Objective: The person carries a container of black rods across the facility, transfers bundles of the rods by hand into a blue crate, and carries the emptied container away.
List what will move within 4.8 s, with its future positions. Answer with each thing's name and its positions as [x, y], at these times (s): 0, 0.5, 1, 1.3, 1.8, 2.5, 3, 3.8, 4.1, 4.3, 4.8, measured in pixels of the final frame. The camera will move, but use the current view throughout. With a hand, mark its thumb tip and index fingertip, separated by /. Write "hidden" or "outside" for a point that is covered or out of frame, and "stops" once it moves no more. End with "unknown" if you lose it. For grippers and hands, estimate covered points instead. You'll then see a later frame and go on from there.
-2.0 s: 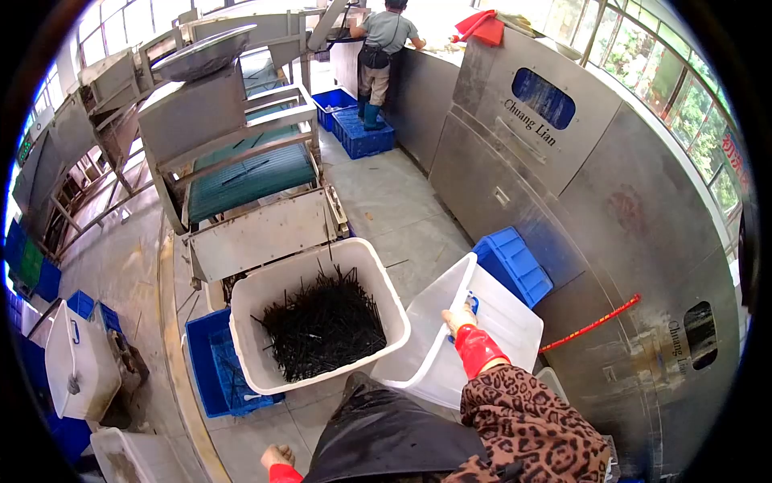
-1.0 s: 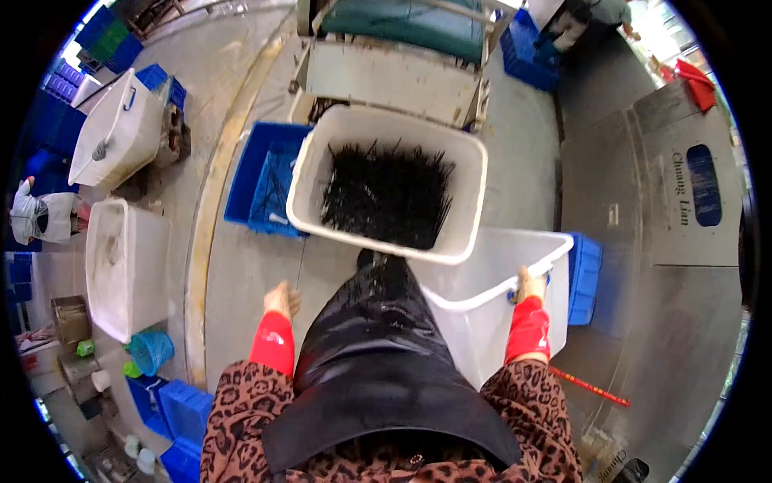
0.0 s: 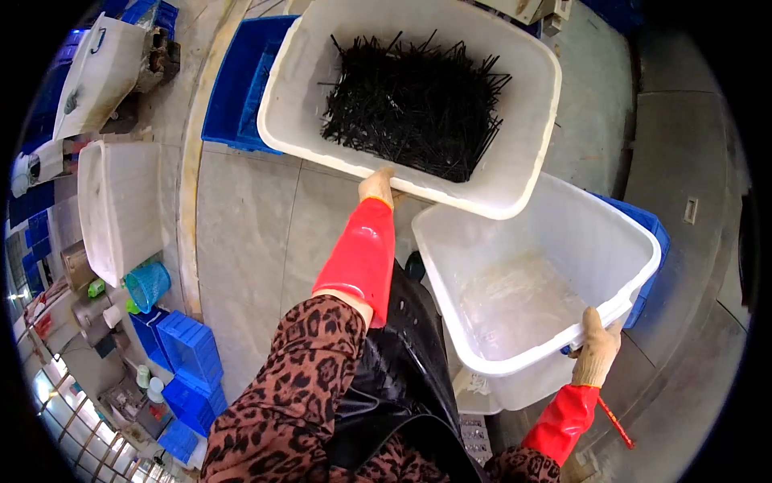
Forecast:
white plastic tub of black rods: [410, 103] [390, 127] [308, 287] [261, 336] [270, 308] [270, 308] [270, 308] [270, 308] [270, 308] [270, 308] [231, 370]
empty white plastic tub: [533, 287] [536, 285] [469, 407] [394, 419] [312, 416] [410, 98] [390, 86] [372, 90] stops
left hand: [390, 174]/[390, 178] [381, 218]/[382, 220] [259, 410]/[263, 404] [214, 422]/[217, 418] [214, 468]/[222, 461] [393, 142]/[393, 162] [370, 123]/[375, 138] [235, 237]/[252, 237] [296, 415]/[305, 412] [314, 444]/[325, 440] [284, 426]/[295, 422]
right hand: [593, 311]/[598, 309] [586, 312]/[598, 300] [463, 471]/[498, 451] [386, 478]/[412, 464] outside [527, 129]/[527, 129] [506, 100]/[503, 95] [403, 225]/[405, 229] [434, 310]/[436, 302] [394, 291]/[403, 284] [179, 335]/[180, 321]

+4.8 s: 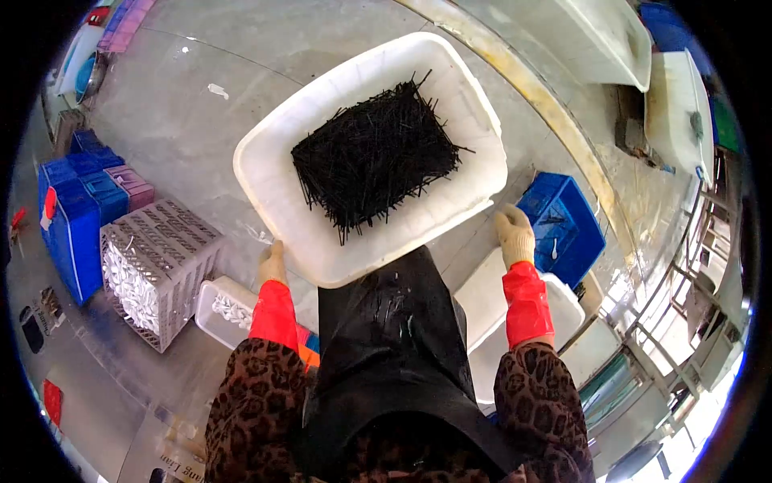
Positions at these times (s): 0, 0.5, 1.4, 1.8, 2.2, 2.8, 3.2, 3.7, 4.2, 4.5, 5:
white plastic tub of black rods: [372, 159] [366, 122] [532, 38] outside outside outside outside outside hidden hidden hidden
left hand: [278, 245]/[277, 249] [292, 204]/[286, 210] [306, 76]/[272, 107] outside outside/[207, 2] outside unknown
right hand: [503, 218]/[507, 212] [469, 98]/[485, 93] [658, 149]/[653, 138] [624, 15]/[623, 13] outside outside outside outside outside unknown

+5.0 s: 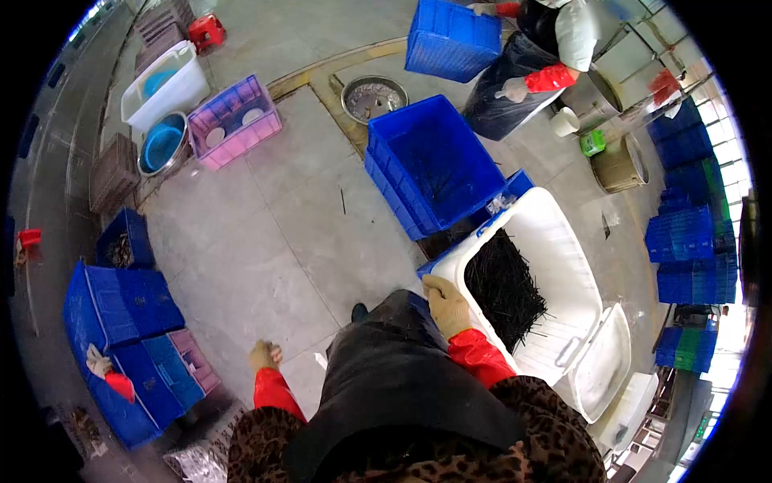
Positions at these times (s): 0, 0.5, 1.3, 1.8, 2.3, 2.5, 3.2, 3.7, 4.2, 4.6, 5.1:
solid blue plastic crate: [452, 39] [452, 39] [452, 39] [452, 39] [452, 39] [469, 79] [444, 142] [450, 157] [451, 174] [458, 176] [452, 178]
left hand: [261, 346]/[269, 350] [267, 338]/[266, 347] [316, 203]/[315, 213] [337, 172]/[334, 183] [322, 163]/[321, 172] [323, 164]/[321, 171] [390, 158]/[381, 169] [409, 183]/[402, 195] [435, 204]/[422, 219] [439, 202]/[427, 217] [435, 198]/[421, 205]
right hand: [435, 296]/[429, 288] [415, 258]/[419, 259] [440, 255]/[434, 253] [485, 173]/[496, 190] [512, 176]/[517, 181] [463, 172]/[485, 187] [430, 245]/[432, 255] [451, 278]/[458, 285] [476, 304]/[484, 293] [475, 283]/[489, 273] [454, 277]/[461, 279]

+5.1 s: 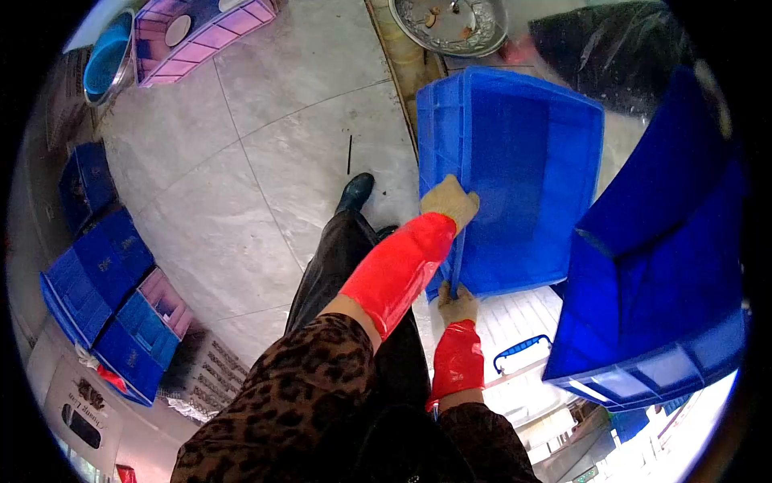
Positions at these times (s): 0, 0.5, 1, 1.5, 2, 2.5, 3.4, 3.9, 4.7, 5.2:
solid blue plastic crate: [509, 181] [500, 196] [481, 180] [527, 192] stops
left hand: [474, 202]/[452, 194] [453, 223]/[433, 222] [420, 231]/[406, 232] [226, 261]/[224, 270] [198, 57]/[203, 60] [198, 29]/[203, 33] unknown
right hand: [452, 295]/[458, 296] [456, 306]/[451, 301] [446, 304]/[452, 301] [449, 285]/[457, 286] [450, 192]/[452, 183] outside outside unknown

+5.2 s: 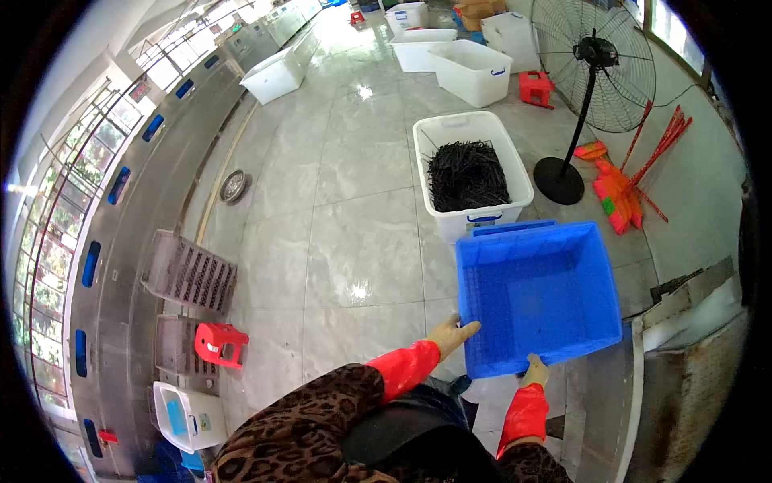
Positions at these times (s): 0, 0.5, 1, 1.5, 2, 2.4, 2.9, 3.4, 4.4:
perforated blue plastic crate: [538, 297] [510, 310] [517, 326] [527, 420] outside outside outside outside outside
left hand: [478, 330]/[458, 325] [436, 309]/[431, 313] [443, 291]/[441, 294] [502, 335]/[499, 331] [499, 412]/[494, 412] [464, 455]/[460, 453] [451, 481]/[451, 478] outside outside
right hand: [528, 369]/[529, 368] [466, 395]/[466, 397] [453, 369]/[452, 379] [469, 416]/[466, 419] [430, 467]/[420, 471] [383, 475]/[370, 471] outside outside outside/[273, 482]

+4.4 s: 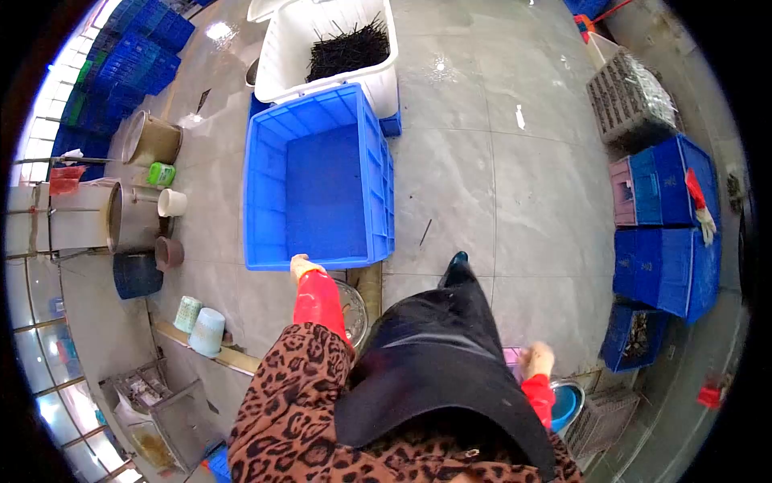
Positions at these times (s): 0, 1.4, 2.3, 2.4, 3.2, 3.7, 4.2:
perforated blue plastic crate: [316, 184] [346, 318] [343, 352] [326, 364] [265, 354] stops
left hand: [309, 266]/[318, 276] [416, 324]/[404, 316] [414, 366]/[408, 364] [392, 391]/[382, 384] [311, 244]/[316, 267] [319, 239]/[326, 260] [327, 233]/[343, 241]
right hand: [534, 349]/[534, 349] [538, 179]/[534, 179] [458, 67]/[458, 66] [416, 72]/[418, 69] [306, 163]/[305, 154] [342, 159]/[341, 155] [319, 192]/[333, 184]

